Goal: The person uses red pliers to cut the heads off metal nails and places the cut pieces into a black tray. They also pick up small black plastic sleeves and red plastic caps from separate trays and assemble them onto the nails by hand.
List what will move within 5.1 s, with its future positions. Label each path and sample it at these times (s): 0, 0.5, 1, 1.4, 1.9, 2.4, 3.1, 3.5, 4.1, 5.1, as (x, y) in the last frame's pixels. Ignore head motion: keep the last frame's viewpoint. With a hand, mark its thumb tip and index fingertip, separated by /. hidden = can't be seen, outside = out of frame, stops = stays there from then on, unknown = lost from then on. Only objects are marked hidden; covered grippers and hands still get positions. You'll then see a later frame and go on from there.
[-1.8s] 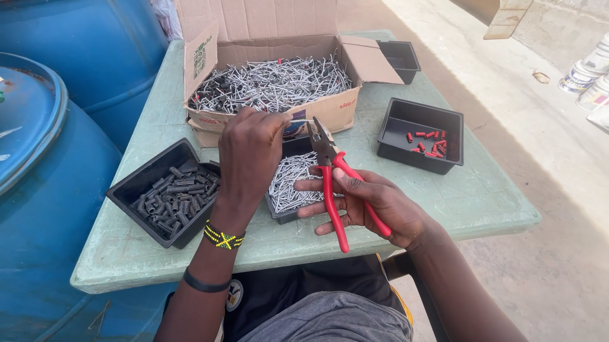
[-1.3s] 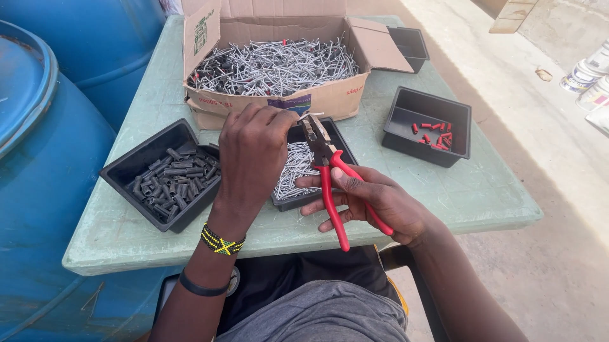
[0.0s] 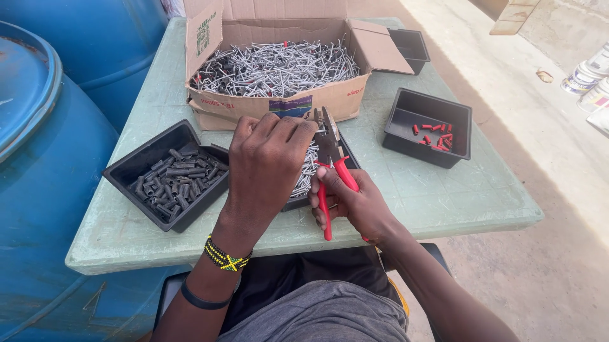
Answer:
red-handled pliers: (331, 161) (342, 153) (345, 148) (338, 143) (335, 147) (333, 149) (328, 152) (323, 153) (329, 147) (332, 150)
bent metal nail: (319, 131) (326, 122) (333, 112) (332, 107) (322, 116) (313, 125) (308, 118) (306, 115) (307, 117) hidden
left hand: (299, 131)/(313, 127) (340, 153)/(356, 123) (420, 291)/(437, 242) (419, 260)/(402, 235) (313, 148)/(334, 101) (301, 126)/(312, 115) (300, 127)/(310, 117) (296, 121)/(300, 113) (295, 115)/(296, 120) (313, 137)/(334, 132)
right hand: (317, 167)/(309, 192) (335, 183)/(333, 196) (350, 154)/(329, 184) (330, 145)/(335, 176) (323, 164)/(316, 171) (330, 155)/(304, 152) (315, 170)/(309, 188) (325, 168)/(296, 164) (338, 155)/(304, 159) (360, 175)/(315, 169)

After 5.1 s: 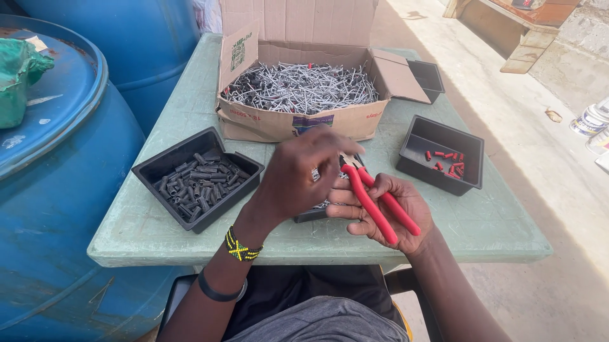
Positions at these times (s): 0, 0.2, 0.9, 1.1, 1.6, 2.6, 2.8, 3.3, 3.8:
red-handled pliers: (353, 167) (347, 174) (371, 162) (367, 163) (366, 170) (346, 176) stops
bent metal nail: hidden hidden hidden hidden hidden (345, 132) (339, 133) (342, 145) (342, 142)
left hand: (342, 153)/(361, 151) (360, 191)/(372, 204) (317, 109)/(335, 110) (287, 60)/(297, 68) (287, 68)/(295, 70) (314, 133)/(321, 134) (306, 133)/(315, 134) (311, 149)/(324, 145) (308, 148)/(320, 142)
right hand: (378, 194)/(335, 184) (377, 194)/(360, 205) (391, 187)/(365, 192) (383, 188)/(356, 195) (377, 196)/(348, 209) (353, 210)/(320, 188) (352, 209)/(322, 186) (350, 198)/(330, 188) (350, 192)/(330, 187)

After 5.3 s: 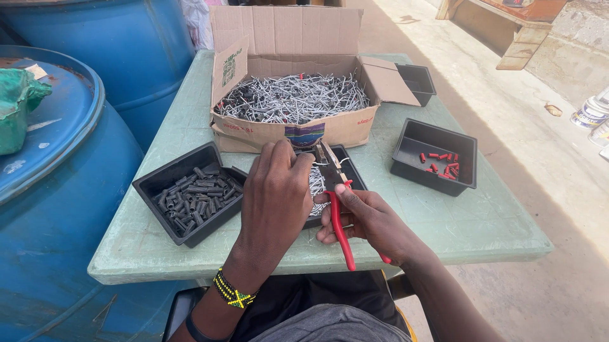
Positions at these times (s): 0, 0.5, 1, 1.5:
bent metal nail: (326, 164) (322, 149) (319, 146) (329, 156)
left hand: (299, 169)/(307, 161) (422, 296)/(417, 261) (415, 283)/(405, 270) (297, 163)/(306, 160)
right hand: (334, 183)/(315, 213) (328, 179)/(324, 204) (328, 182)/(333, 197) (328, 191)/(314, 190)

